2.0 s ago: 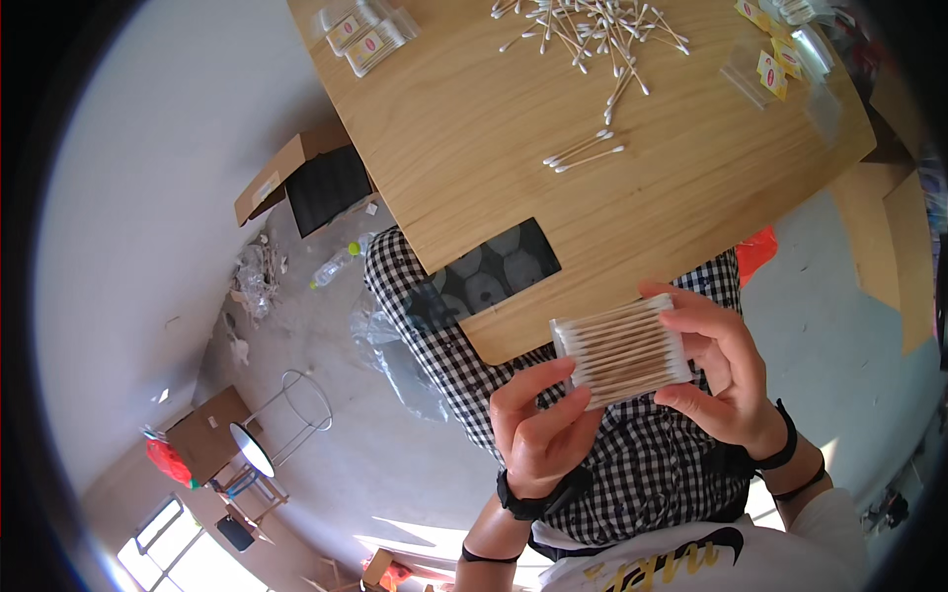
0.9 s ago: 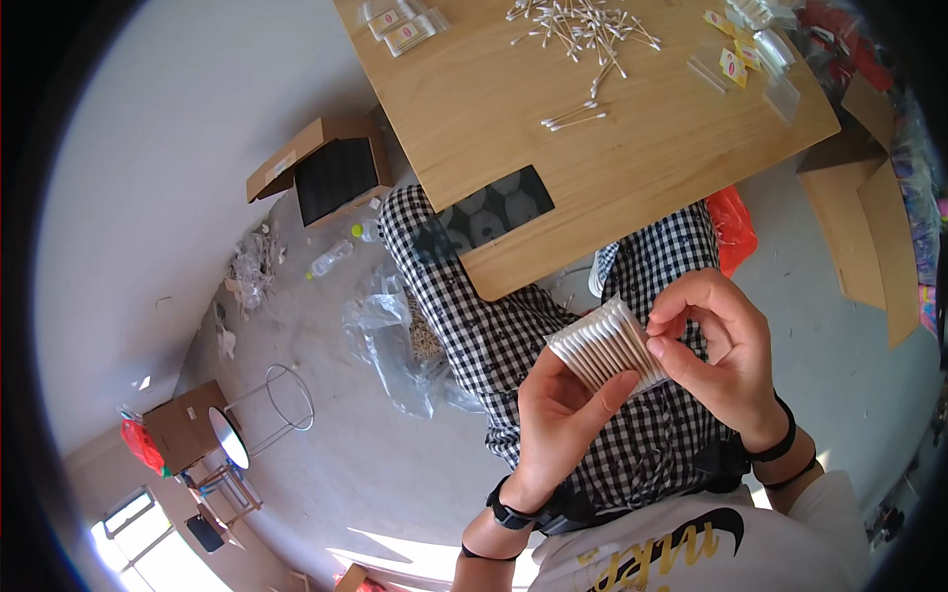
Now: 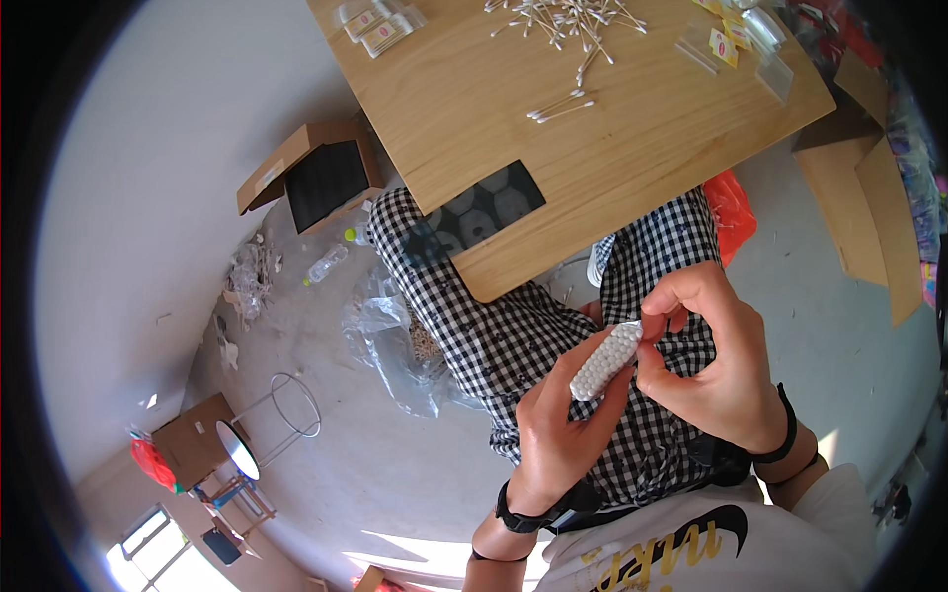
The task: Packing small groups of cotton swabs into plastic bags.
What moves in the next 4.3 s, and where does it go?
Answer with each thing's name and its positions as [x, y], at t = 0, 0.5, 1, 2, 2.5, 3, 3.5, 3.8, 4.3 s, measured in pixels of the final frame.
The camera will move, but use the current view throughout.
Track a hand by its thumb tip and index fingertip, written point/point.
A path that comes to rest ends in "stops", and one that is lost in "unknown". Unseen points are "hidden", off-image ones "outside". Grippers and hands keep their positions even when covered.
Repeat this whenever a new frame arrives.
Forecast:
clear bag of cotton swabs: [607, 361] [600, 368] [612, 365] [602, 379] [625, 396] [627, 400] [612, 379] [598, 346] [582, 348]
left hand: [622, 374]/[606, 329] [624, 369]/[602, 325] [639, 370]/[618, 334] [635, 397]/[632, 354] [626, 374]/[651, 356] [635, 365]/[647, 358] [644, 356]/[626, 317] [626, 349]/[602, 308] [616, 366]/[591, 318]
right hand: [643, 345]/[653, 308] [639, 352]/[644, 334] [640, 344]/[647, 311] [650, 369]/[638, 343] [670, 395]/[672, 363] [672, 384]/[674, 364] [652, 346]/[648, 320] [645, 347]/[651, 312] [635, 350]/[641, 316]

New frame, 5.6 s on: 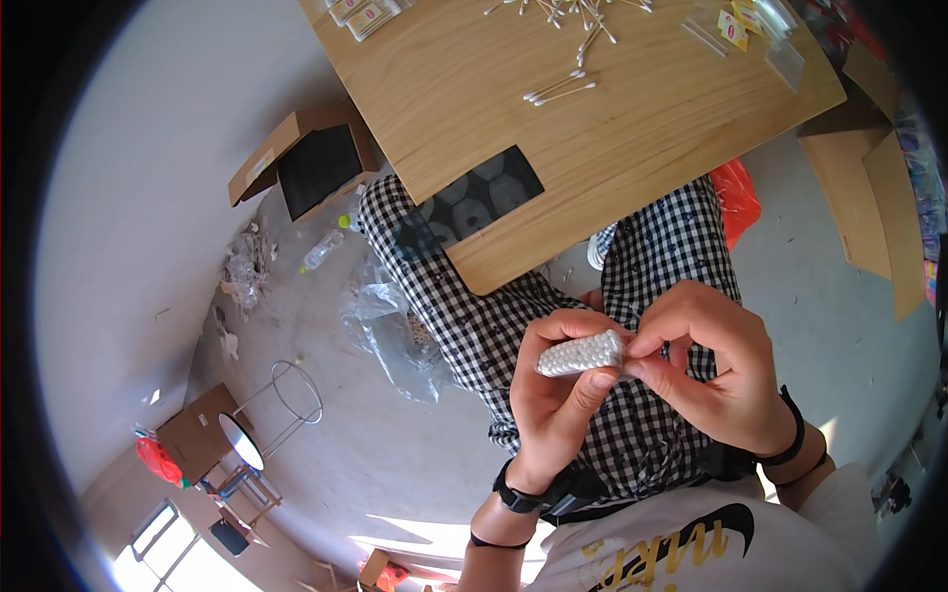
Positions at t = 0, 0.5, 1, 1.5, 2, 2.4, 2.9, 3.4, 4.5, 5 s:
clear bag of cotton swabs: [581, 355] [590, 314] [609, 177] [603, 183] [599, 192] [601, 193] [600, 177] [610, 192] [688, 438] [645, 373]
left hand: [615, 378]/[591, 326] [561, 332]/[527, 286] [582, 230]/[534, 174] [604, 212]/[604, 183] [598, 211]/[590, 196] [595, 210]/[588, 191] [590, 196]/[587, 172] [603, 203]/[603, 190] [692, 461]/[650, 433] [644, 395]/[608, 380]
right hand: [640, 367]/[637, 337] [624, 347]/[631, 295] [637, 204]/[643, 192] [631, 182]/[629, 175] [622, 188]/[626, 183] [631, 185]/[626, 179] [626, 176]/[623, 175] [639, 188]/[638, 186] [683, 319]/[654, 355] [696, 334]/[656, 283]

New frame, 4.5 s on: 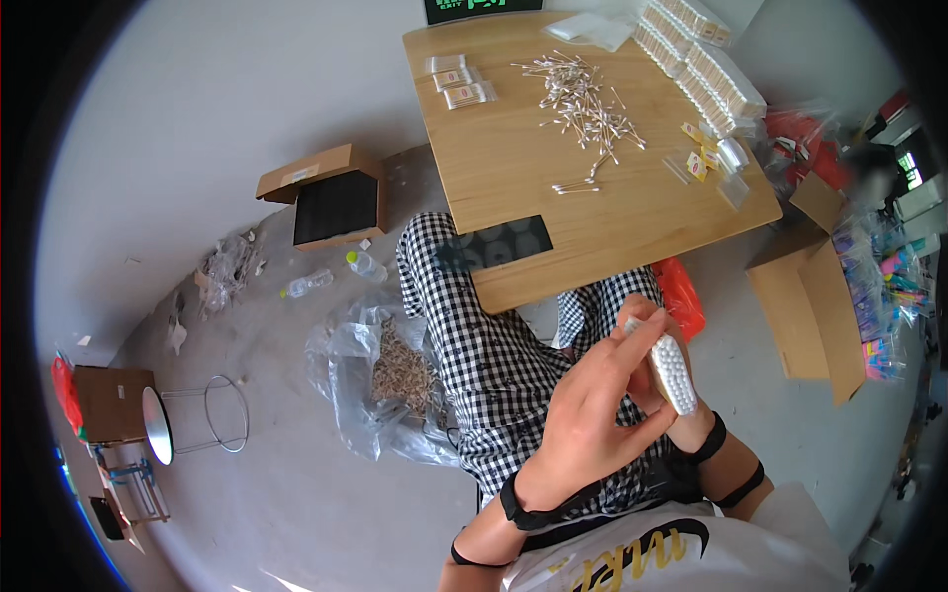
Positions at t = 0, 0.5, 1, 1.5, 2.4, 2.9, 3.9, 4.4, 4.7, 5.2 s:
clear bag of cotton swabs: [670, 370] [632, 332] [613, 240] [605, 239] [606, 234] [580, 235] [597, 245] [590, 254] [595, 252] [600, 249]
left hand: [675, 398]/[652, 313] [631, 352]/[610, 328] [598, 287]/[590, 282] [609, 301]/[607, 292] [608, 246]/[597, 221] [584, 254]/[568, 245] [585, 253]/[588, 243] [584, 255]/[582, 248] [587, 254]/[587, 245] [595, 253]/[595, 242]
right hand: [654, 296]/[636, 322] [663, 303]/[636, 280] [620, 239]/[609, 224] [596, 208]/[592, 172] [653, 228]/[670, 210] [596, 234]/[587, 228] [608, 251]/[603, 251] [605, 253]/[600, 252] [611, 248]/[603, 247] [612, 248]/[605, 246]

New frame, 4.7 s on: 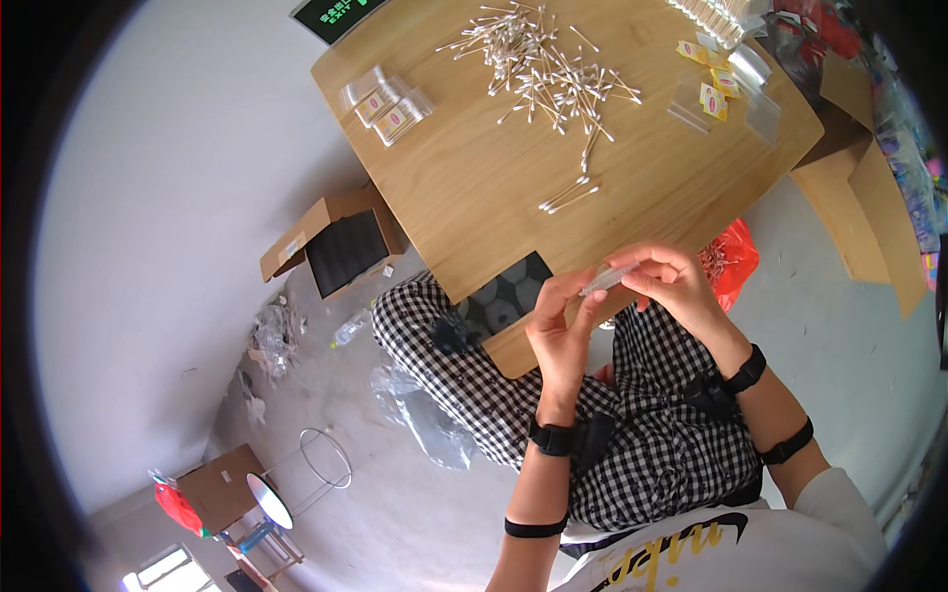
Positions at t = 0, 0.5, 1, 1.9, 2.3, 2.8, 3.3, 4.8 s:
clear bag of cotton swabs: [606, 281] [612, 274] [610, 285] [673, 380] [658, 400] [620, 405] [624, 400] [634, 418]
left hand: [597, 289]/[594, 276] [605, 285]/[602, 272] [617, 308]/[585, 281] [698, 404]/[638, 328] [679, 415]/[635, 362] [628, 418]/[609, 388] [631, 423]/[625, 385] [638, 436]/[631, 407]
right hand: [625, 272]/[616, 268] [627, 265]/[619, 261] [645, 272]/[636, 268] [653, 295]/[643, 326] [625, 326]/[616, 352] [648, 419]/[650, 389] [654, 412]/[654, 392] [647, 435]/[636, 408]

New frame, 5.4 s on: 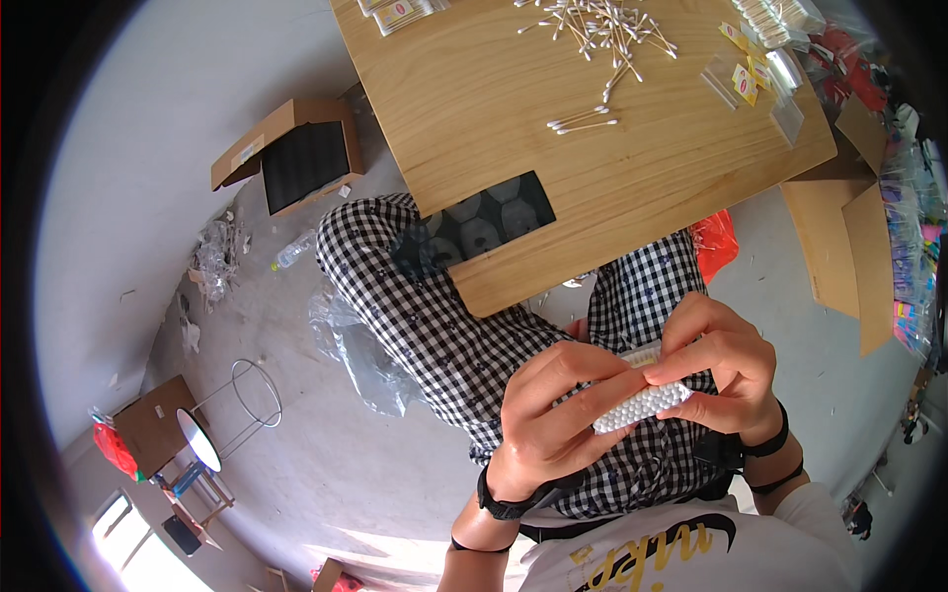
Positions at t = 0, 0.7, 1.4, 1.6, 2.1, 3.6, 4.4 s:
clear bag of cotton swabs: [638, 394] [638, 396] [642, 395] [643, 382] [642, 384] [597, 291] [600, 299]
left hand: [638, 416]/[638, 376] [638, 415]/[639, 377] [646, 410]/[641, 369] [653, 403]/[647, 360] [628, 412]/[639, 371] [582, 331]/[546, 276] [592, 324]/[577, 287]
right hand: [651, 419]/[651, 380] [652, 420]/[649, 381] [653, 404]/[652, 358] [660, 387]/[657, 341] [664, 405]/[654, 378] [602, 308]/[595, 274] [622, 308]/[598, 276]

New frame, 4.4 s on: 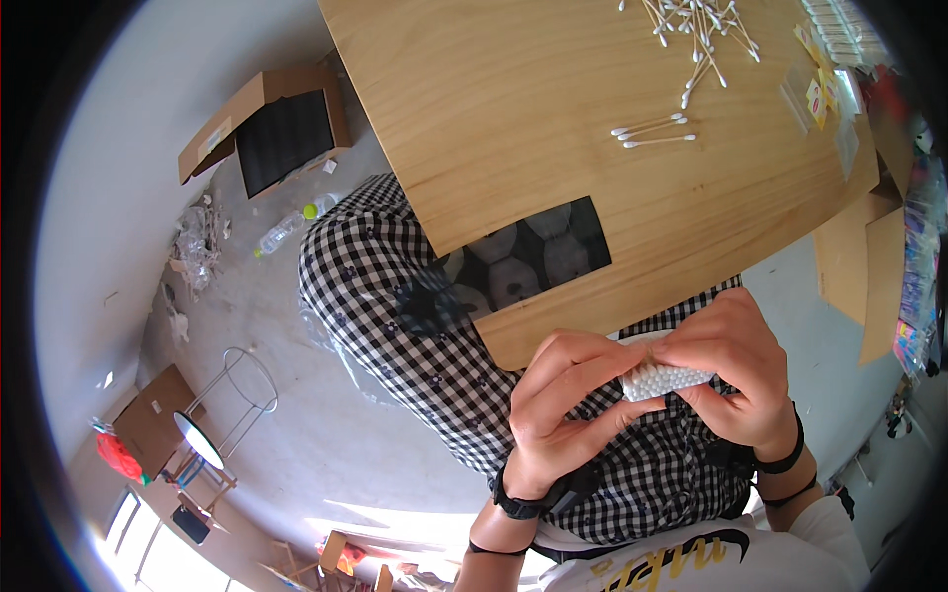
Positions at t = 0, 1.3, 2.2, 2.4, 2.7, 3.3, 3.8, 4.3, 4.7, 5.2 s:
clear bag of cotton swabs: [662, 373] [689, 341] [721, 377] [722, 388] [709, 398] [689, 394] [678, 382] [677, 379] [683, 323] [673, 280]
left hand: [646, 395]/[639, 360] [669, 375]/[654, 340] [675, 404]/[667, 366] [689, 414]/[671, 372] [690, 426]/[674, 376] [645, 363]/[654, 360] [635, 361]/[638, 361] [619, 341]/[639, 359] [673, 346]/[641, 308] [654, 298]/[661, 265]
right hand: [680, 379]/[667, 355] [700, 345]/[703, 294] [732, 412]/[723, 350] [746, 429]/[728, 359] [739, 409]/[717, 365] [717, 401]/[700, 363] [712, 342]/[685, 348] [696, 358]/[692, 349] [742, 295]/[700, 279] [703, 278]/[701, 271]

